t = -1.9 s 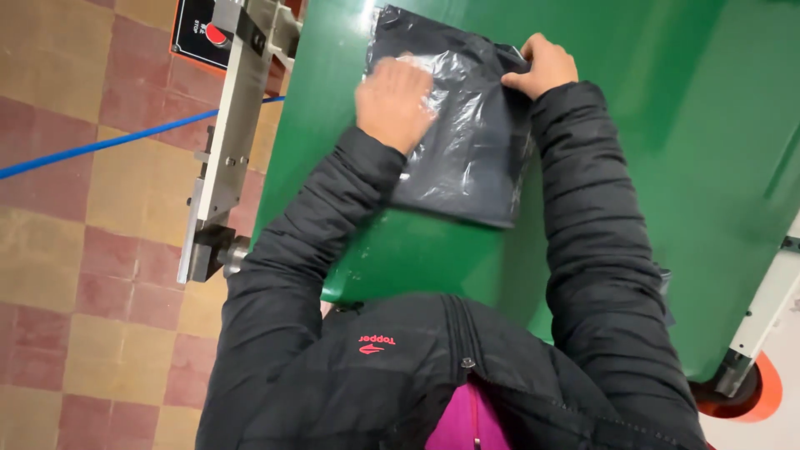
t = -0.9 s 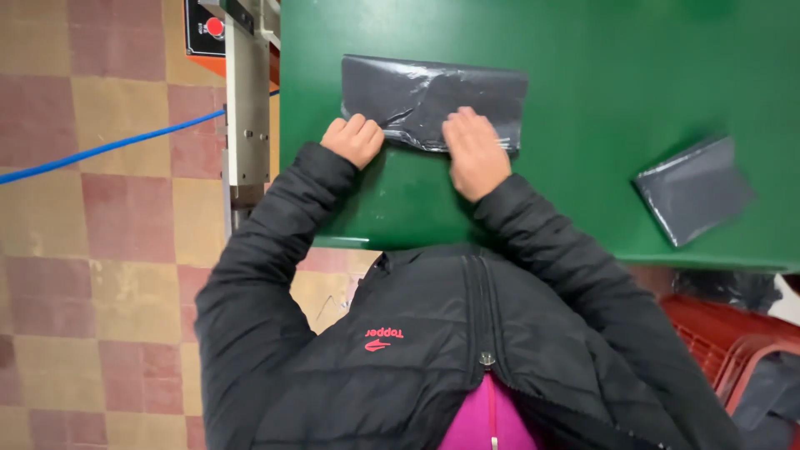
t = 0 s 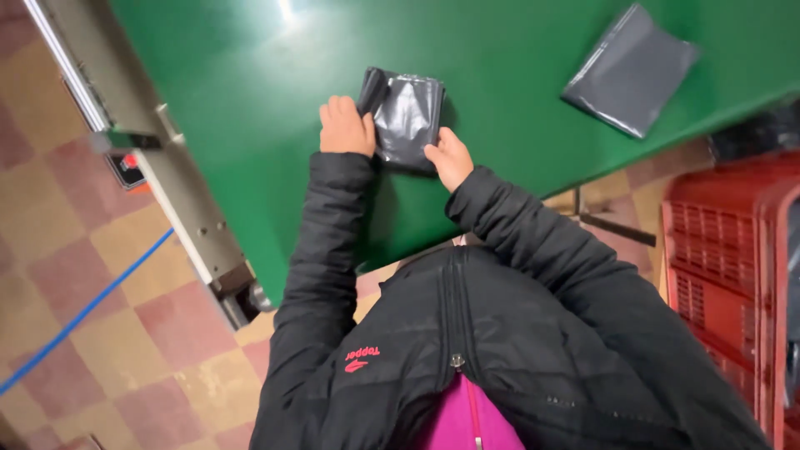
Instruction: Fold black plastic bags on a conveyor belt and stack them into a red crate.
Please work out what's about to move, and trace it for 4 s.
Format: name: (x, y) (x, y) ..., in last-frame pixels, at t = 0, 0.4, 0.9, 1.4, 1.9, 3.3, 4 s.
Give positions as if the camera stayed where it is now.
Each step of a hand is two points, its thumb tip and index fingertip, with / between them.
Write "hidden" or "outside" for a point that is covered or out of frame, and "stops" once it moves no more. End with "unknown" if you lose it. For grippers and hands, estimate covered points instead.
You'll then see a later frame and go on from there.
black plastic bag: (405, 119) (589, 78) (649, 11) (777, 50) outside outside outside
black plastic bag: hidden hidden hidden hidden hidden outside (615, 52)
left hand: (367, 114)/(348, 110) (552, 73)/(549, 54) outside (747, 36)/(771, 11) (710, 133)/(695, 137) (599, 174)/(608, 141) (587, 170)/(598, 158)
right hand: (428, 147)/(423, 135) (607, 87)/(639, 67) (670, 14)/outside (771, 50)/outside outside (717, 94)/(749, 86) (726, 108)/(753, 86)

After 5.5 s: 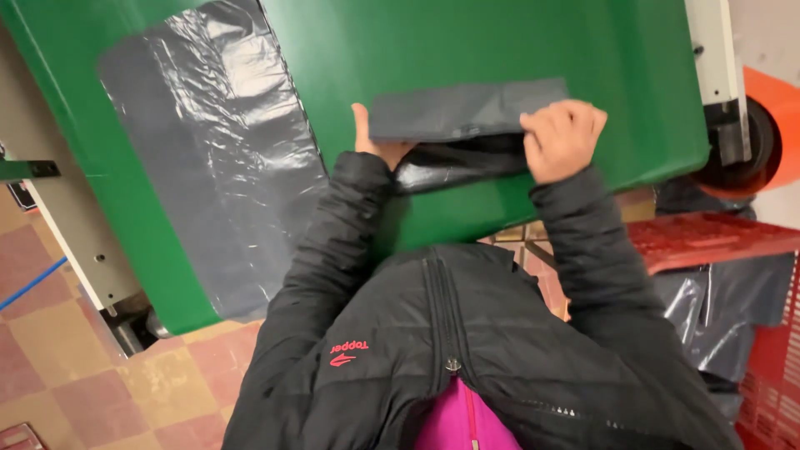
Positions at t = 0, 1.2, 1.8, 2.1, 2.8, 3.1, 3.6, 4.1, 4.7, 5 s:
black plastic bag: (465, 129) (461, 148) (438, 161) stops
black plastic bag: (212, 156) (212, 156) (212, 156) (262, 128) (238, 96) (274, 76) (266, 101) (260, 120) (261, 113) (267, 124)
left hand: (356, 104)/(410, 100) (430, 134)/(418, 139) (384, 139)/(361, 141) (178, 244)/(183, 250) (15, 202)/(37, 193) (75, 66)/(71, 57) (95, 89)/(52, 61) (95, 88)/(134, 78) (131, 185)/(96, 158) (173, 205)/(168, 202)
right hand: (528, 126)/(524, 117) (479, 174)/(472, 154) (435, 167)/(447, 149) (321, 252)/(279, 236) (255, 191)/(232, 184) (222, 40)/(213, 27) (200, 33)/outside (162, 73)/(152, 69) (212, 160)/(204, 160) (192, 210)/(156, 188)

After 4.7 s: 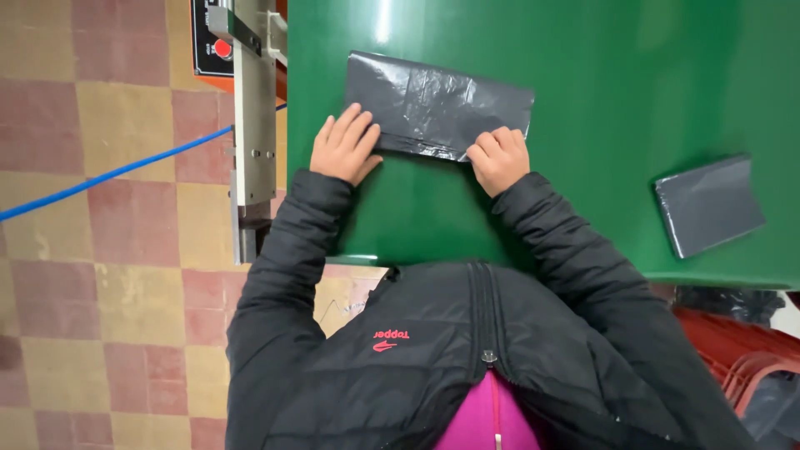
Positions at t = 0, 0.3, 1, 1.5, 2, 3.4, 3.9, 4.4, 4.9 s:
black plastic bag: (438, 109) (436, 154) (457, 200) (690, 222) (754, 182) outside outside outside outside
left hand: (376, 152)/(370, 118) (393, 182)/(389, 177) (424, 165)/(405, 163) (579, 186)/(565, 173) (647, 139)/(631, 125) (693, 312)/(704, 301) (642, 292)/(643, 283) (627, 294)/(604, 296) (648, 341)/(659, 321)
right hand: (476, 153)/(474, 152) (433, 195)/(419, 164) (461, 200)/(455, 191) (613, 207)/(644, 197) (677, 178)/(721, 168) (683, 440)/(671, 448) (645, 384)/(636, 384) (765, 432)/(760, 431) (743, 281)/(773, 281)

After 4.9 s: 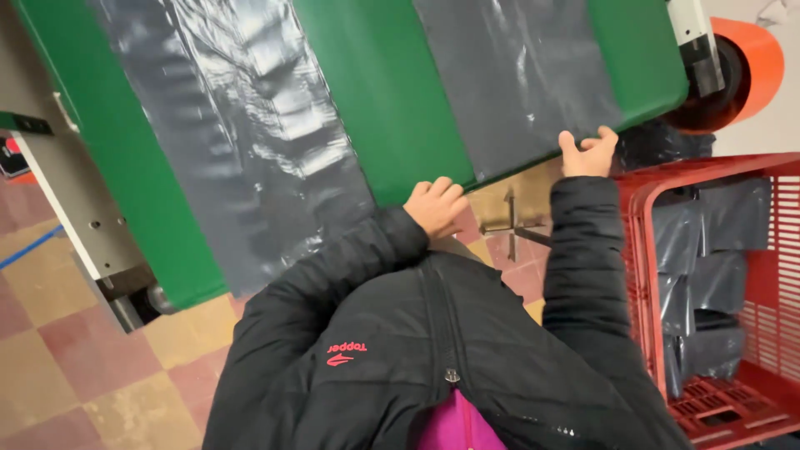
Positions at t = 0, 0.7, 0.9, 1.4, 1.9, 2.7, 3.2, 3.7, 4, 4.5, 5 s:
black plastic bag: (519, 75) (491, 81) (469, 79) (465, 19) (471, 32) (466, 59) (461, 55) (470, 76) (467, 72) (468, 81) (468, 81)
black plastic bag: (238, 131) (238, 131) (238, 131) (238, 131) (238, 131) (238, 131) (238, 131) (238, 131) (238, 131) (220, 106) (219, 101)
left hand: (458, 229)/(458, 204) (467, 181)/(480, 165) (455, 171)/(461, 162) outside outside (381, 59)/(380, 47) (422, 118)/(418, 113) (434, 59)/(424, 74) (437, 49)/(416, 54) (247, 165)/(236, 170) (180, 206)/(180, 205)
right hand: (563, 136)/(596, 126) (562, 171)/(578, 143) (604, 160)/(629, 133) outside outside (520, 83)/(518, 79) (458, 113)/(448, 92) (485, 102)/(482, 84) (480, 100)/(478, 97) (351, 191)/(314, 168) (307, 204)/(261, 181)

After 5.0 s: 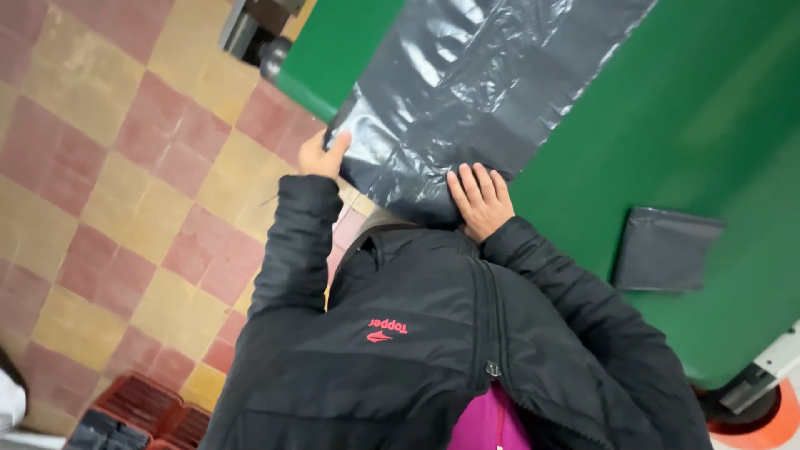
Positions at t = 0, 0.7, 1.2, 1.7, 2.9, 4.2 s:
black plastic bag: (481, 87) (521, 23) (510, 32) (506, 28) (493, 104) (701, 164)
left hand: (349, 133)/(345, 129) outside outside outside (465, 82)/(458, 93) (698, 129)/(682, 118)
right hand: (461, 216)/(451, 174) outside (575, 10)/outside (569, 43)/(575, 36) (489, 143)/(492, 130) (716, 181)/(764, 186)

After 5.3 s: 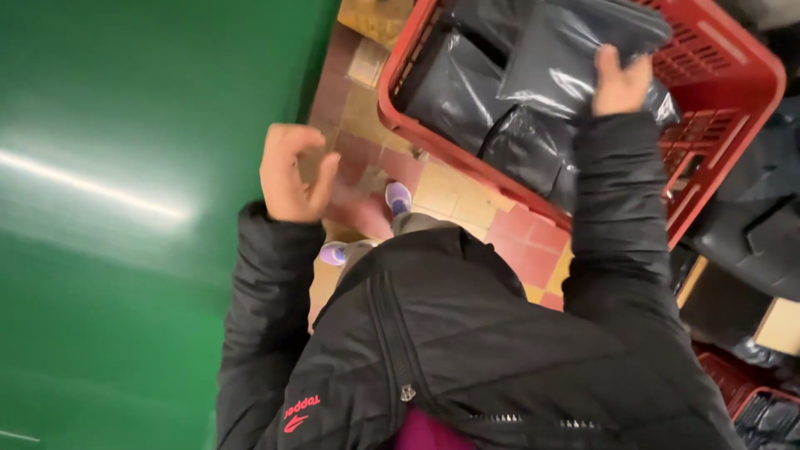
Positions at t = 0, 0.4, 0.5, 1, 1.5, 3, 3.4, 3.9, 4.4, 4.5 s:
black plastic bag: (578, 56) (574, 52) (572, 43) (476, 127) stops
black plastic bag: hidden hidden hidden (135, 133) (196, 131) (127, 120) (151, 164) (165, 187) (209, 182) (210, 182)
left hand: (335, 156)/(320, 139) (305, 186)/(305, 208) (290, 195)/(298, 218) (296, 223)/(269, 216) (280, 208)/(270, 201) (89, 151)/(48, 149) (99, 230)/(129, 180) (221, 236)/(201, 233) (180, 189)/(217, 198) (180, 189)/(212, 196)
right hand: (601, 50)/(608, 41) (590, 49)/(600, 54) (580, 45)/(597, 54) (332, 94)/(322, 71) (310, 57)/(328, 6) (90, 24)/outside (171, 133)/(149, 136) (227, 174)/(210, 173) (266, 200)/(249, 190) (259, 190)/(242, 177)

